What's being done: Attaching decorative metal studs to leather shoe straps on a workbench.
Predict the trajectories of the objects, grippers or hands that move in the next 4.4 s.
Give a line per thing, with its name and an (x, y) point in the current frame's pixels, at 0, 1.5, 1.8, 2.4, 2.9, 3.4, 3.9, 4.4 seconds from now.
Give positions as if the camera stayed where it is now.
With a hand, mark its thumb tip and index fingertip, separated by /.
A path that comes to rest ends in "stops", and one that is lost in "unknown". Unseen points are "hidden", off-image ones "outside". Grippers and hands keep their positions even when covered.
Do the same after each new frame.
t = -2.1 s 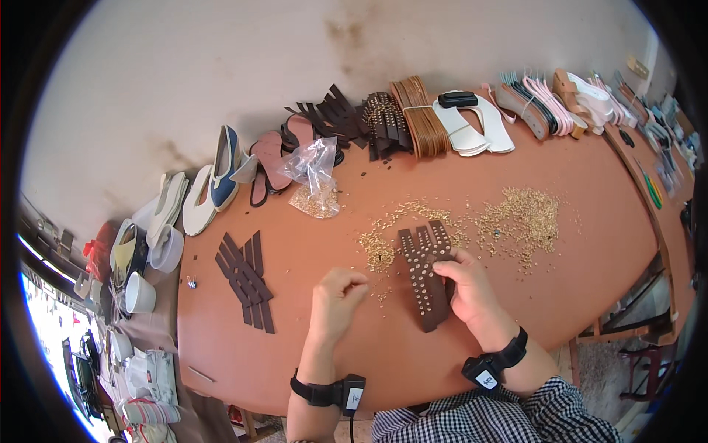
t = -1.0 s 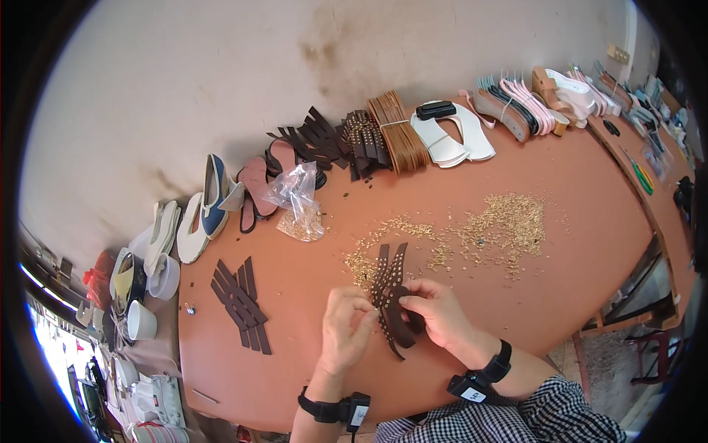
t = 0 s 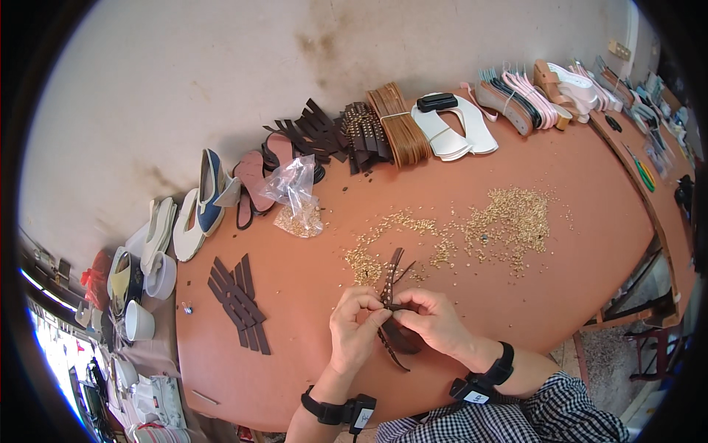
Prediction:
brown studded leather shoe strap: (391, 309) (392, 311) (391, 308) (389, 304) (389, 305) (410, 289) (410, 287) (398, 294)
left hand: (386, 313)/(379, 307) (387, 314)/(380, 309) (387, 313)/(378, 308) (384, 306)/(364, 284) (385, 312)/(367, 301) (351, 300)/(351, 293) (367, 311)/(366, 308) (366, 305)/(364, 304)
right hand: (397, 313)/(389, 308) (398, 316)/(390, 310) (398, 316)/(389, 309) (395, 310)/(391, 304) (397, 312)/(392, 310) (417, 278)/(418, 275) (418, 284)/(416, 277) (407, 294)/(404, 285)

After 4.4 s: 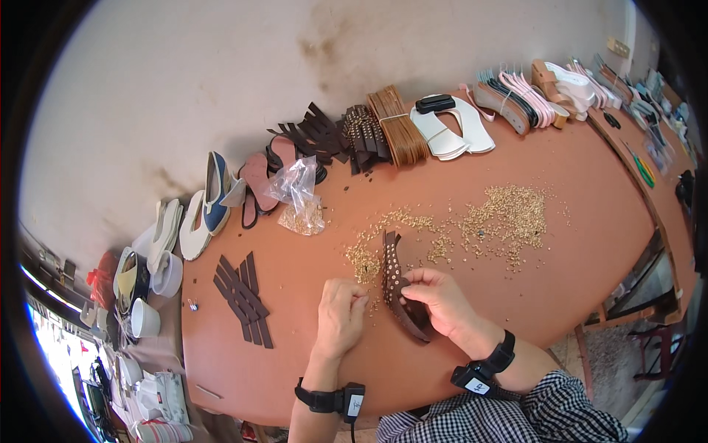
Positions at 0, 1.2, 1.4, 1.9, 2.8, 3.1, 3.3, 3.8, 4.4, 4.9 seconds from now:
brown studded leather shoe strap: (396, 289) (389, 311) (390, 313) (390, 316) (388, 321) (390, 323) (387, 320) (353, 303) (399, 297) (409, 289)
left hand: (365, 300)/(363, 299) (381, 308)/(378, 302) (381, 309)/(378, 304) (383, 306)/(381, 303) (381, 314)/(369, 318) (382, 313)/(369, 319) (381, 313)/(368, 319) (323, 299)/(308, 299) (379, 293)/(365, 289) (385, 285)/(385, 286)
right hand: (404, 289)/(401, 281) (395, 309)/(391, 302) (396, 311)/(392, 303) (396, 311)/(391, 304) (391, 313)/(388, 311) (394, 312)/(389, 312) (392, 316)/(389, 314) (430, 254)/(423, 251) (397, 295)/(391, 279) (405, 293)/(399, 278)

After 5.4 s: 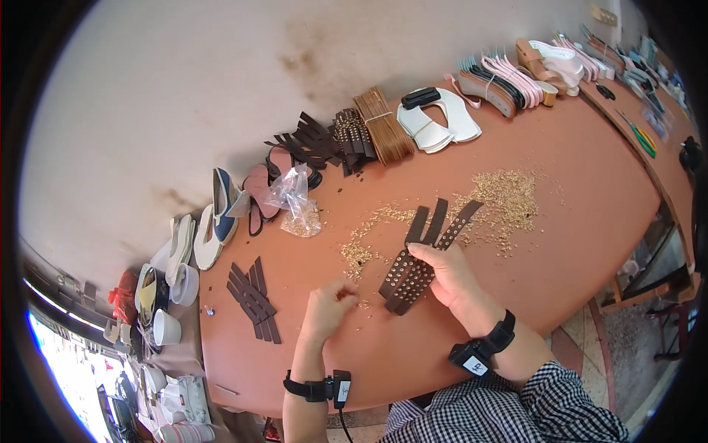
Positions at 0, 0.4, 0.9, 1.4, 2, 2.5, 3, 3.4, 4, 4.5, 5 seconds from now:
brown studded leather shoe strap: (419, 262) (422, 261) (415, 270) (410, 275) (408, 278) (405, 280) (403, 281) (405, 281) (395, 290) (394, 294) (391, 296)
left hand: (352, 297)/(352, 293) (346, 310)/(346, 304) (357, 308)/(349, 311) (344, 312)/(345, 306) (355, 304)/(353, 302) (348, 311)/(346, 312) (345, 311)/(344, 311) (349, 311)/(349, 308) (362, 299)/(345, 298) (371, 296)/(362, 302) (372, 302)/(358, 291)
right hand: (414, 247)/(414, 238) (412, 254)/(411, 247) (407, 263)/(403, 255) (403, 270)/(398, 259) (403, 276)/(397, 263) (398, 281)/(392, 265) (397, 282)/(391, 268) (398, 277)/(392, 267) (386, 293)/(380, 283) (382, 303)/(377, 297) (381, 306)/(374, 298)

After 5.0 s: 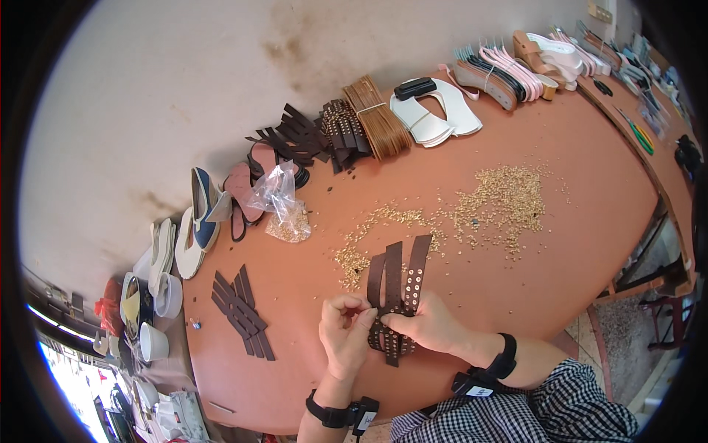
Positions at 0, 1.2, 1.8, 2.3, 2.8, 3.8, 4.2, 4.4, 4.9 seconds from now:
right hand: (385, 321)/(377, 312) (388, 308)/(380, 310) (387, 307)/(380, 308) (388, 304)/(381, 308) (388, 304)/(377, 301) (386, 307)/(379, 306) (384, 312)/(377, 311) (385, 313)/(377, 312) (384, 307)/(375, 307)

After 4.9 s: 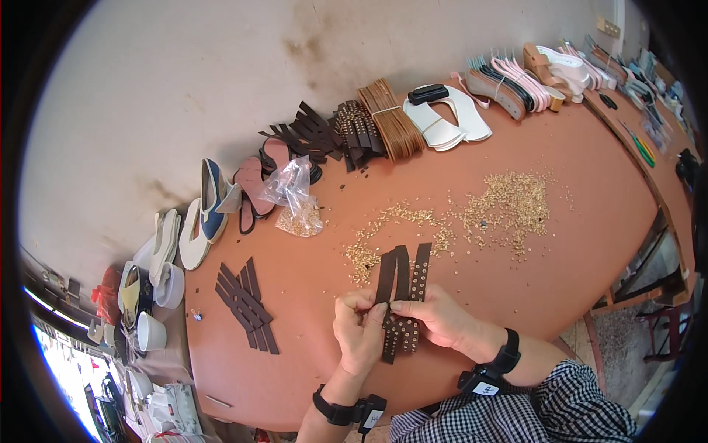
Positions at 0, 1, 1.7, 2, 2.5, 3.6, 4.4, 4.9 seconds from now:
brown studded leather shoe strap: (402, 306) (404, 306) (451, 267) (448, 269) (433, 277) (406, 296) stops
left hand: (381, 306)/(367, 304) (379, 306)/(368, 307) (360, 316)/(360, 311) (349, 316)/(349, 311) (381, 301)/(379, 299) (390, 302)/(386, 299) (387, 300)/(382, 300) (388, 301)/(370, 299)
right hand: (395, 302)/(386, 301) (394, 307)/(388, 303) (444, 257)/(440, 256) (443, 252)/(438, 253) (430, 269)/(425, 264) (402, 299)/(389, 286) (400, 301)/(390, 294) (397, 302)/(388, 292)

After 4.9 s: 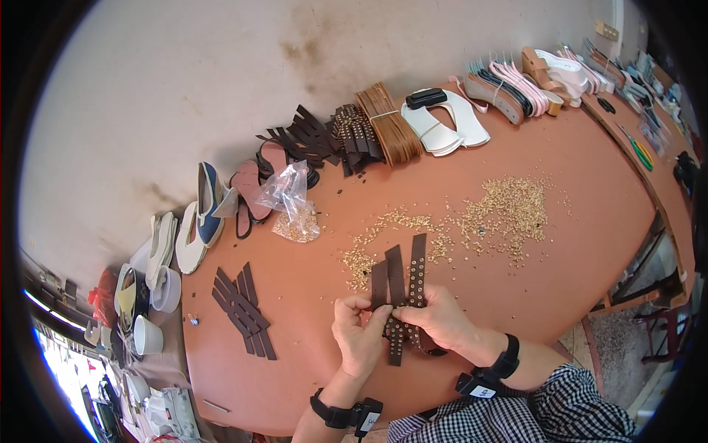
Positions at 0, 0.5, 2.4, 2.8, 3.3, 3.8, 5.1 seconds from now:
brown studded leather shoe strap: (402, 307) (409, 298) (406, 310) (405, 310) (405, 312) (406, 316) (420, 297)
left hand: (386, 307)/(368, 305) (350, 297)/(346, 289) (389, 322)/(378, 317) (387, 323)/(377, 319) (389, 321)/(377, 317) (386, 327)/(372, 324) (351, 300)/(347, 298)
right hand: (395, 309)/(386, 298) (400, 304)/(394, 292) (397, 312)/(391, 304) (396, 312)/(387, 308) (396, 315)/(387, 309) (395, 321)/(385, 311) (407, 300)/(406, 293)

